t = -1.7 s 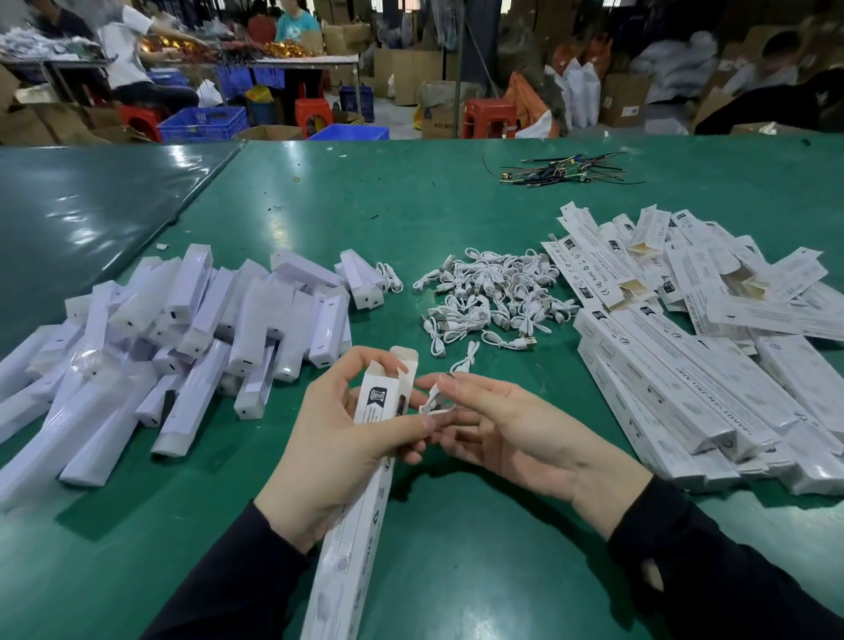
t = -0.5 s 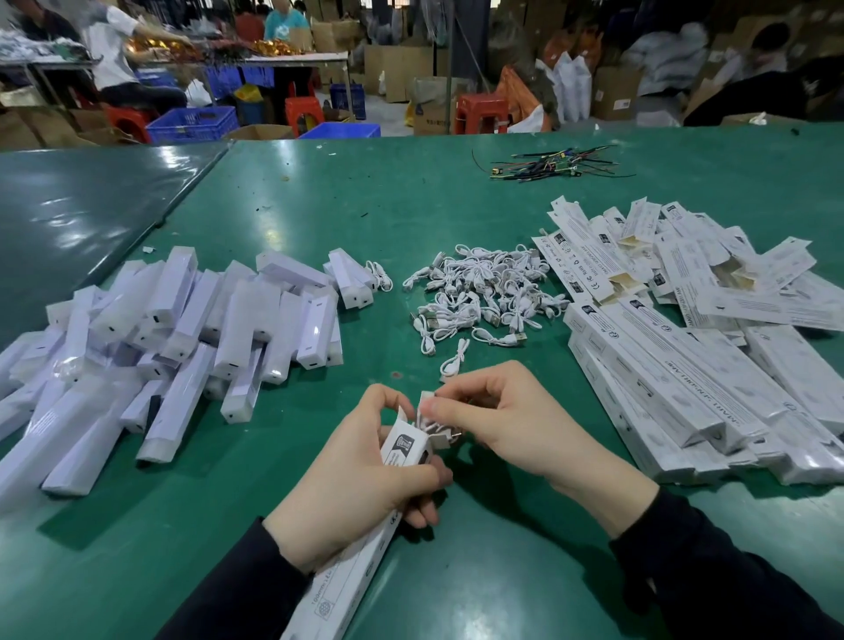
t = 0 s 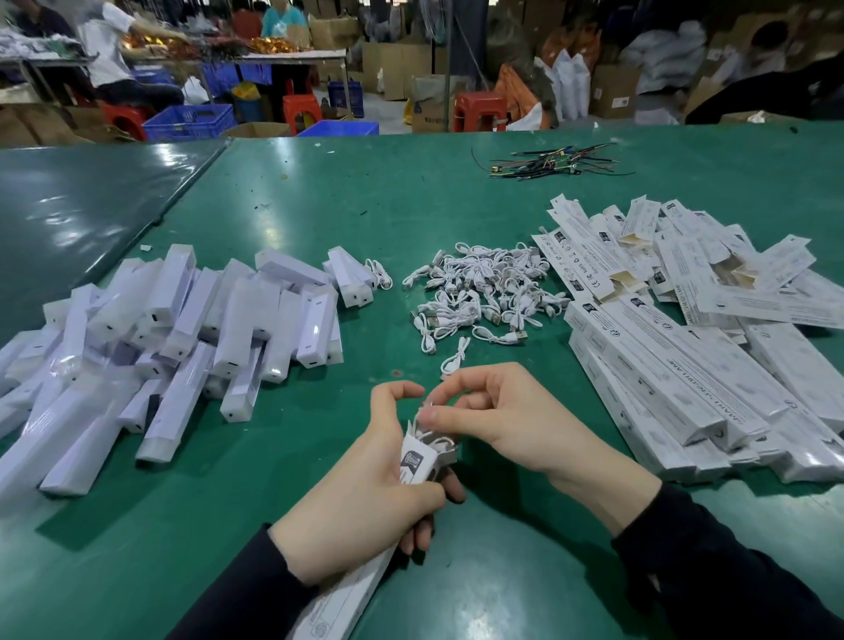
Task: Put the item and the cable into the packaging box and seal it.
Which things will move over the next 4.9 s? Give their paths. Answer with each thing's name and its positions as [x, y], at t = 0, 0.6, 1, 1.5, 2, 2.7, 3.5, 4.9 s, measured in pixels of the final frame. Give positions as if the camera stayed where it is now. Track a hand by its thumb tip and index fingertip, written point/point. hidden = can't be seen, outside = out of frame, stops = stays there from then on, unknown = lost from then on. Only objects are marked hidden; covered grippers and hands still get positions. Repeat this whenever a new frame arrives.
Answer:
long white packaging box: [365, 561] [362, 574] [356, 570] [371, 509] [376, 512] [366, 510] [420, 498] [387, 499]
left hand: [433, 496]/[439, 400] [428, 509]/[443, 382] [424, 502]/[440, 373] [390, 383]/[410, 363] [375, 387]/[417, 377] [363, 401]/[396, 369] [367, 380]/[376, 338] [426, 379]/[444, 449]
right hand: [415, 420]/[424, 415] [414, 440]/[438, 440] [405, 431]/[422, 468] [432, 390]/[425, 386] [382, 454]/[379, 396] [369, 468]/[382, 388] [369, 464]/[372, 380] [443, 368]/[410, 362]

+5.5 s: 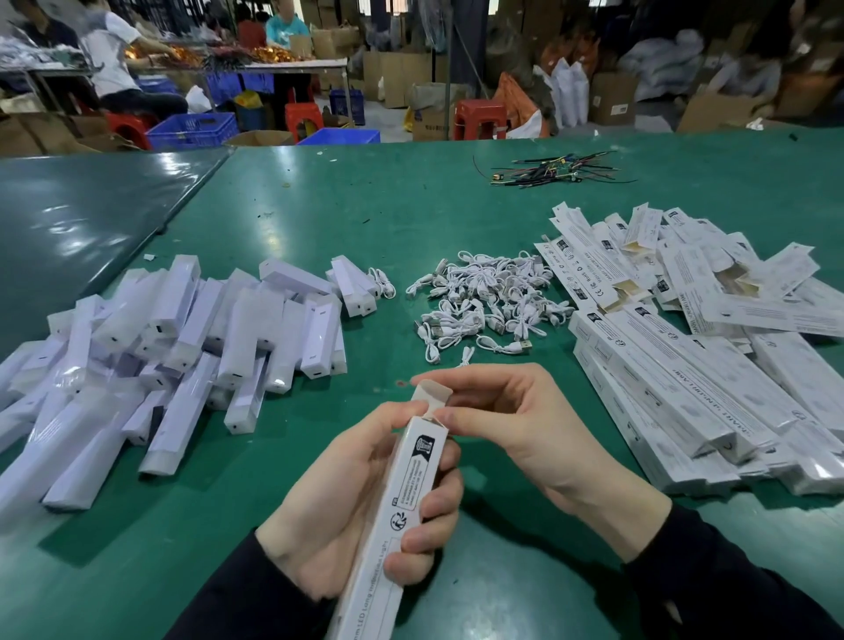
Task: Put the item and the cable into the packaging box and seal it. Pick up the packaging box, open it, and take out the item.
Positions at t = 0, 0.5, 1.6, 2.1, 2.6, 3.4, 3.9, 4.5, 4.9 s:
long white packaging box: [393, 528] [403, 529] [391, 519] [393, 517] [363, 516] [364, 505] [386, 439] [736, 374] [736, 374]
left hand: [450, 413]/[449, 470] [452, 402]/[478, 464] [418, 380]/[451, 440] [409, 377]/[447, 445] [386, 383]/[395, 418] [317, 385]/[319, 409] [286, 367]/[330, 363] [285, 359]/[329, 362] [332, 386]/[337, 365]
right hand: [427, 419]/[414, 385] [441, 406]/[418, 387] [431, 391]/[402, 396] [430, 389]/[403, 411] [427, 409]/[405, 355] [434, 408]/[406, 392] [438, 485]/[431, 447] [792, 409]/[784, 389] [643, 305]/[634, 281]

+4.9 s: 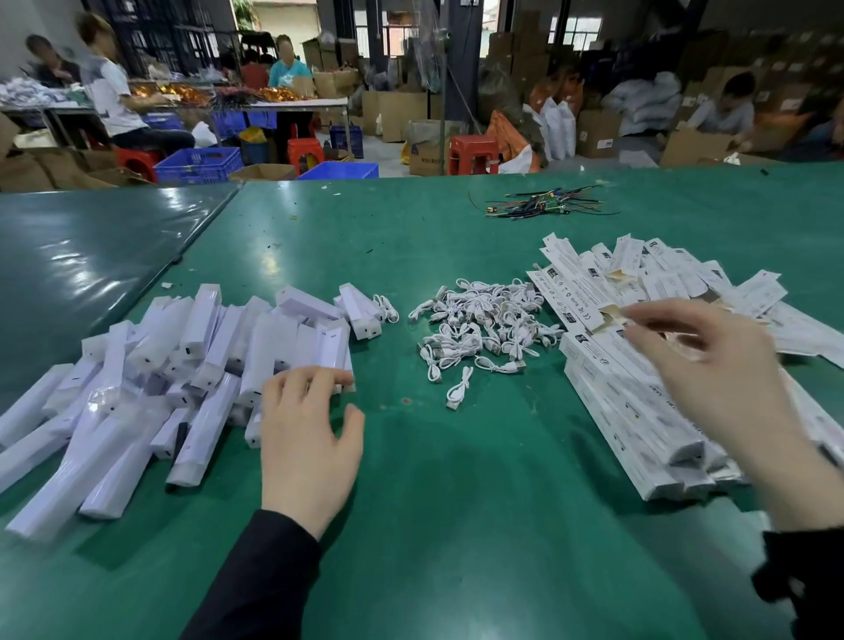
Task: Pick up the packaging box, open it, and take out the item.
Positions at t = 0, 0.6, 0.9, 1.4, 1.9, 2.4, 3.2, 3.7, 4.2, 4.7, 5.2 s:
bunch of flattened white boxes: [583, 290] [583, 290] [559, 282] [483, 210] [429, 399] [401, 418] [421, 386] stops
long white packaging box: hidden hidden hidden hidden hidden [405, 385] [391, 421] [397, 434] [421, 472] [438, 484] [437, 498]
left hand: [345, 403]/[350, 384] [354, 419]/[356, 401] [361, 422]/[368, 407] [363, 404]/[361, 381] [382, 415]/[376, 381] [358, 353]/[383, 344] [378, 383]/[387, 364] [374, 377]/[398, 374] [441, 408]/[442, 372] [463, 438]/[437, 367] [472, 432]/[455, 400]
right hand: [620, 327]/[611, 307] [558, 326]/[610, 278] [571, 332]/[599, 327] [507, 261]/[511, 238] [462, 370]/[465, 376] [442, 394]/[434, 440] [417, 415]/[370, 488] [402, 440]/[373, 507] [439, 407]/[436, 413] [449, 413]/[443, 375] [447, 413]/[441, 400]

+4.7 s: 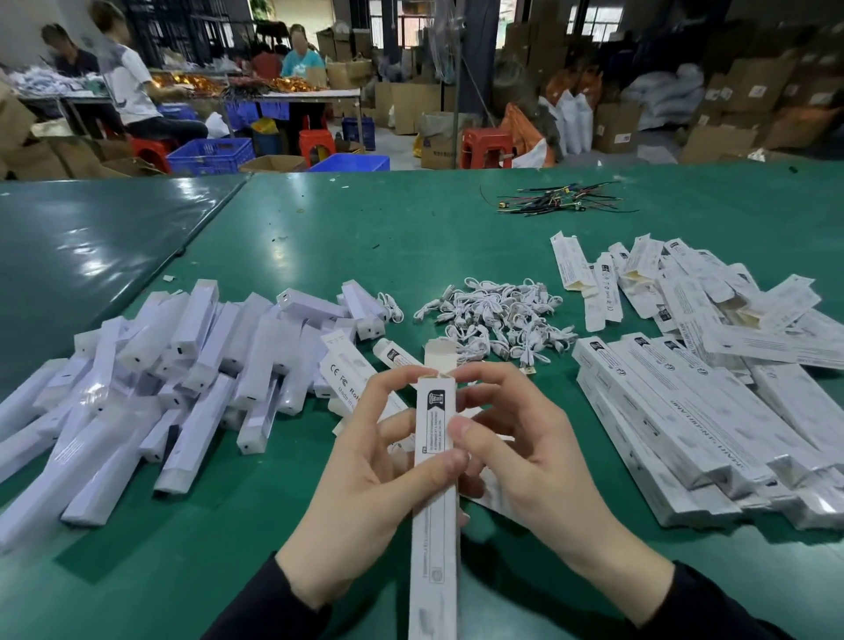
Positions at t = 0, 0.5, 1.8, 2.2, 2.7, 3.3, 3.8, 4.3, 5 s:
bunch of flattened white boxes: [382, 383] [382, 383] [382, 383] [382, 383] [382, 383] [382, 383] [410, 405] [427, 403] [431, 404]
long white packaging box: [435, 508] [434, 523] [435, 540] [438, 544] [408, 546] [347, 408] [252, 390] [281, 374] [260, 380]
white LED light bar: [256, 360] [256, 360] [256, 360] [256, 360] [256, 360] [256, 360] hidden hidden [332, 335]
left hand: [464, 458]/[438, 378] [474, 452]/[457, 415] [482, 470]/[428, 435] [482, 482]/[436, 442] [466, 466]/[441, 431] [379, 379]/[367, 363] [281, 369]/[262, 359] [290, 413]/[262, 386] [296, 364]/[280, 369]
right hand: [449, 430]/[444, 387] [447, 428]/[442, 413] [447, 424]/[435, 420] [446, 426]/[436, 428] [437, 432]/[432, 449] [399, 511]/[393, 456] [432, 472]/[411, 433] [452, 448]/[439, 418] [451, 429]/[438, 392]

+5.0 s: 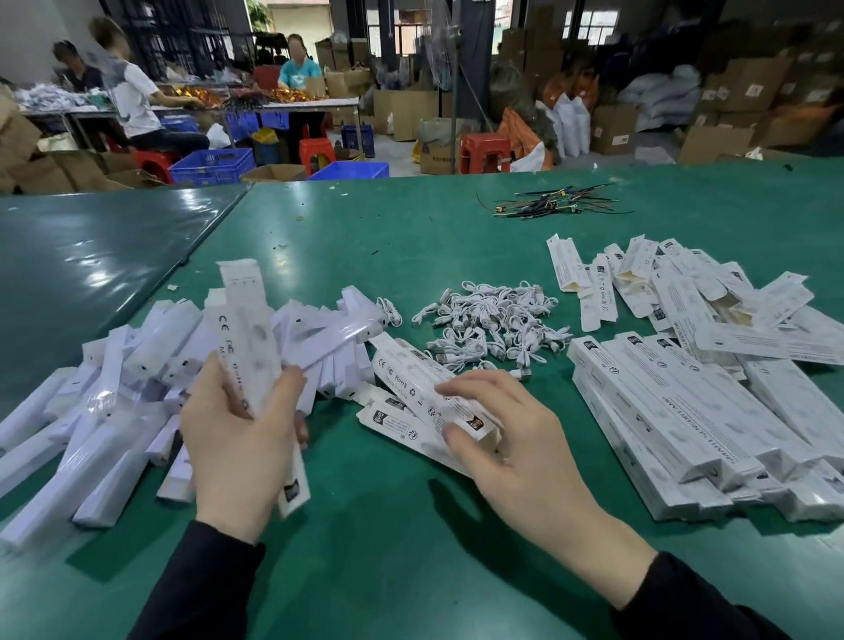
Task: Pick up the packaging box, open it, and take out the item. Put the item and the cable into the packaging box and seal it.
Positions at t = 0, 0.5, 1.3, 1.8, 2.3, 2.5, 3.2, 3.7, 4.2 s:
long white packaging box: [261, 383] [370, 459] [406, 430] [388, 442] [408, 507] [427, 519] [389, 532] [378, 532] [392, 538]
white LED light bar: [330, 339] [463, 408] [511, 320] [516, 334] [499, 341] [478, 359] [475, 362] [502, 388] [498, 416]
left hand: [296, 367]/[280, 372] [410, 412]/[421, 407] [430, 444]/[405, 439] [426, 421]/[402, 389] [450, 426]/[464, 472] [456, 460]/[484, 422] unknown
right hand: [446, 427]/[433, 392] [459, 406]/[467, 350] [529, 359]/[527, 316] [539, 333]/[530, 308] [524, 344]/[509, 313] [499, 359]/[486, 330] [497, 357]/[482, 332] [523, 388]/[517, 384] [528, 403]/[520, 395]

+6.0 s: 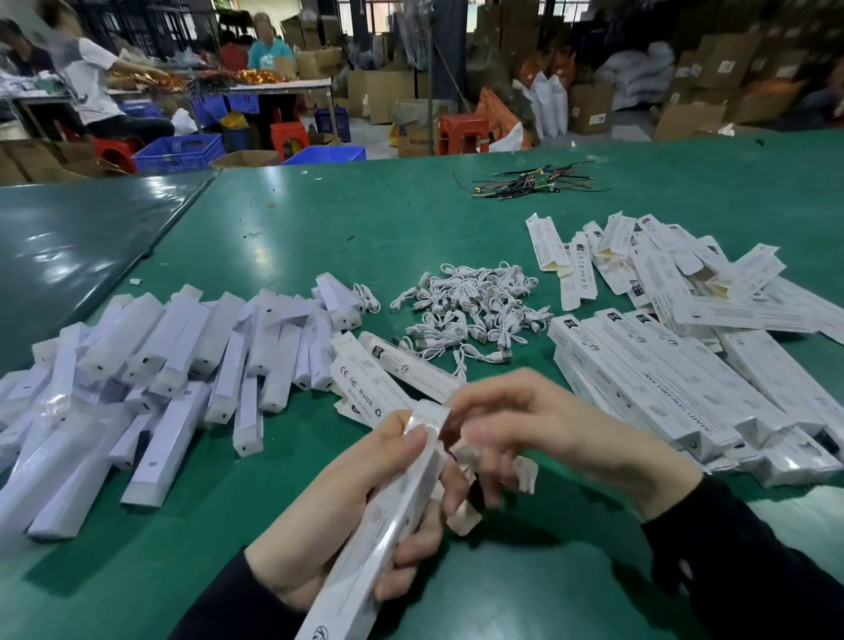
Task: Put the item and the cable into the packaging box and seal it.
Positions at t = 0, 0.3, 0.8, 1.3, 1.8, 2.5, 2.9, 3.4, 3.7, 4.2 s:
long white packaging box: [376, 534] [370, 528] [354, 511] [351, 516] [343, 521] [344, 527] [347, 528] [361, 536] [362, 538] [369, 532]
coiled white USB cable: [484, 355] [492, 356] [500, 357] [411, 432] [420, 455] [422, 443] [451, 401] [434, 419] [426, 400] [433, 422]
left hand: [506, 453]/[485, 448] [408, 450]/[399, 488] [420, 440]/[403, 403] [400, 417]/[387, 397] [421, 452]/[425, 418] [420, 441]/[412, 410] [436, 449]/[427, 437] [448, 531]/[436, 483] [448, 525]/[444, 468] [450, 492]/[439, 443]
right hand: [450, 435]/[434, 437] [487, 362]/[478, 367] [502, 361]/[493, 354] [415, 436]/[412, 429] [407, 497]/[385, 406] [411, 469]/[405, 430] [433, 402]/[426, 404] [423, 436]/[412, 421] [430, 416]/[411, 413] [433, 411]/[426, 437]

